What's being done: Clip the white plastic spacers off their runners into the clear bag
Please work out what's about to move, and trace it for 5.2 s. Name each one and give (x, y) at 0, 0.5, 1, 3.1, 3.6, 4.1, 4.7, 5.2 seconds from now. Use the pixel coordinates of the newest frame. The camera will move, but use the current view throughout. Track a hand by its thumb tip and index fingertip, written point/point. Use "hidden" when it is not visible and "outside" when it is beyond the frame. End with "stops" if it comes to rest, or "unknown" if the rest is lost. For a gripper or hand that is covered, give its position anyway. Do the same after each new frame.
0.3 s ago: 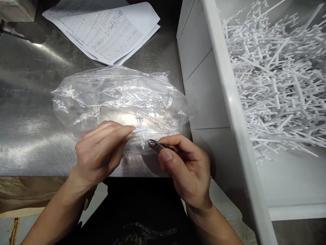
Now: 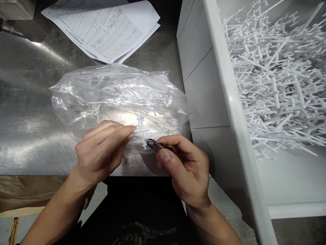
metal nail clipper: (154, 145) (154, 142) (160, 136) (164, 146) (150, 144) (168, 143) (159, 130) (154, 131)
white plastic spacer runner: hidden hidden hidden hidden hidden (154, 176) (143, 139) (143, 144)
right hand: (155, 146)/(155, 147) (156, 144)/(154, 145) (162, 137)/(160, 139) (158, 157)/(162, 143) (135, 168)/(142, 142) (182, 153)/(160, 144) (160, 134)/(159, 130) (151, 138)/(154, 136)

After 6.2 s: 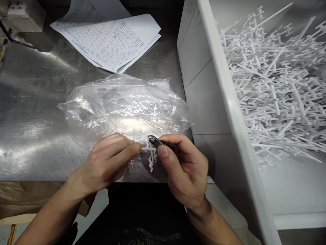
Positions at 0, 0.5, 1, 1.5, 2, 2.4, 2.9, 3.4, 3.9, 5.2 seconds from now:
metal nail clipper: (155, 142) (154, 142) (165, 139) (160, 150) (161, 146) (158, 154) (158, 150) (164, 144) (160, 140) (155, 143)
white plastic spacer runner: (151, 149) (153, 149) (150, 145) (144, 141) (146, 138) (146, 139) (146, 137) (147, 134) (145, 146) (145, 157)
left hand: (131, 150)/(141, 152) (135, 152)/(145, 151) (137, 151)/(143, 151) (133, 147)/(140, 147) (135, 145)/(141, 145) (135, 144)/(142, 144) (133, 144)/(142, 144) (135, 141)/(140, 141) (135, 148)/(136, 155) (137, 157)/(141, 162)
right hand: (156, 145)/(156, 145) (154, 146)/(154, 145) (166, 142)/(164, 144) (160, 154)/(163, 156) (164, 149)/(162, 151) (157, 158)/(159, 154) (159, 152)/(160, 154) (168, 145)/(164, 147) (157, 148)/(162, 142) (156, 147)/(156, 147)

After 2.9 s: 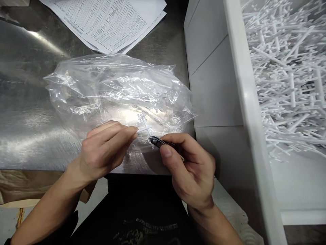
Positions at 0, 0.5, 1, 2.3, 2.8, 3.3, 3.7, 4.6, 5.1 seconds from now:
metal nail clipper: (157, 142) (164, 136) (160, 132) (154, 135) (157, 134) (155, 135) (160, 131) (153, 146) (153, 140)
white plastic spacer runner: (146, 129) (145, 126) (144, 139) (145, 149) (147, 144) (150, 144) (149, 140) (140, 131) (142, 128)
left hand: (132, 136)/(141, 135) (133, 133)/(138, 132) (132, 139)/(134, 146) (135, 149)/(139, 154) (138, 145)/(141, 145) (141, 146)/(142, 146) (138, 142)/(141, 144) (133, 135)/(132, 138) (133, 132)/(132, 136)
right hand: (158, 144)/(159, 146) (169, 137)/(164, 139) (156, 140)/(162, 133) (155, 139)/(155, 139) (159, 136)/(160, 138) (157, 138)/(156, 139) (165, 131)/(161, 139) (151, 148)/(154, 152) (155, 141)/(153, 148)

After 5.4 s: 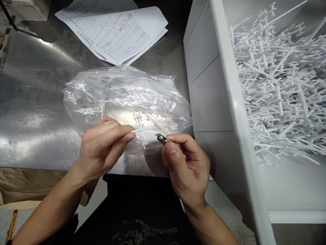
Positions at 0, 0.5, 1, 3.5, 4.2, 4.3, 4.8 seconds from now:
metal nail clipper: (163, 139) (157, 144) (156, 142) (172, 143) (157, 135) stops
right hand: (164, 140)/(162, 142) (155, 145)/(158, 148) (156, 146)/(156, 148) (173, 157)/(162, 142) (153, 139)/(156, 136) (154, 140)/(156, 137) (155, 140)/(156, 140)

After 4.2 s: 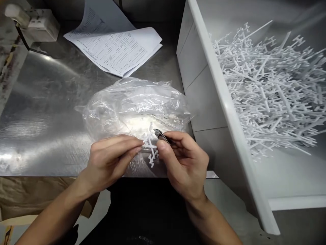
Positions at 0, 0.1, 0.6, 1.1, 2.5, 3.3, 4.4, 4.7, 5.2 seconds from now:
metal nail clipper: (161, 135) (163, 136) (161, 137) (168, 135) (163, 142) (166, 135) (169, 138) (172, 136) (171, 135)
white plastic spacer runner: (151, 146) (151, 146) (155, 148) (159, 141) (150, 132) (150, 128) (150, 129) (156, 141) (158, 146)
left hand: (139, 147)/(145, 146) (139, 147)/(146, 146) (140, 150)/(155, 146) (144, 142)/(154, 140) (138, 136)/(148, 131) (139, 133)/(149, 128) (139, 134)/(147, 129) (141, 141)/(153, 140) (141, 144)/(160, 141)
right hand: (157, 140)/(160, 137) (158, 140)/(161, 137) (159, 141)/(160, 140) (165, 137)/(168, 137) (162, 144)/(166, 146) (164, 137)/(165, 141) (166, 141)/(168, 140) (169, 141)/(172, 137) (169, 138)/(171, 138)

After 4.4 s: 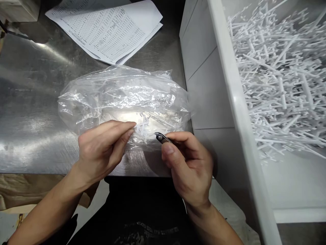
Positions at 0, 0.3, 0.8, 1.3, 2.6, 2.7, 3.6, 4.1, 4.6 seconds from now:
metal nail clipper: (162, 138) (166, 136) (165, 134) (165, 135) (161, 138) (161, 136) (158, 148) (158, 144) (159, 141)
white plastic spacer runner: (143, 127) (149, 140) (151, 146) (153, 147) (155, 146) (156, 145) (147, 132) (148, 130) (145, 132)
left hand: (131, 132)/(139, 127) (133, 140)/(145, 139) (133, 144)/(152, 141) (131, 146)/(151, 144) (136, 149)/(150, 146) (136, 149)/(150, 146) (133, 138)/(142, 134) (134, 138)/(149, 134) (130, 136)/(142, 134)
right hand: (159, 141)/(162, 141) (163, 141)/(166, 137) (163, 138)/(165, 138) (162, 138)/(164, 137) (160, 141)/(162, 141) (161, 139)/(162, 141) (153, 152)/(157, 150) (158, 146)/(157, 147) (156, 144)/(160, 144)

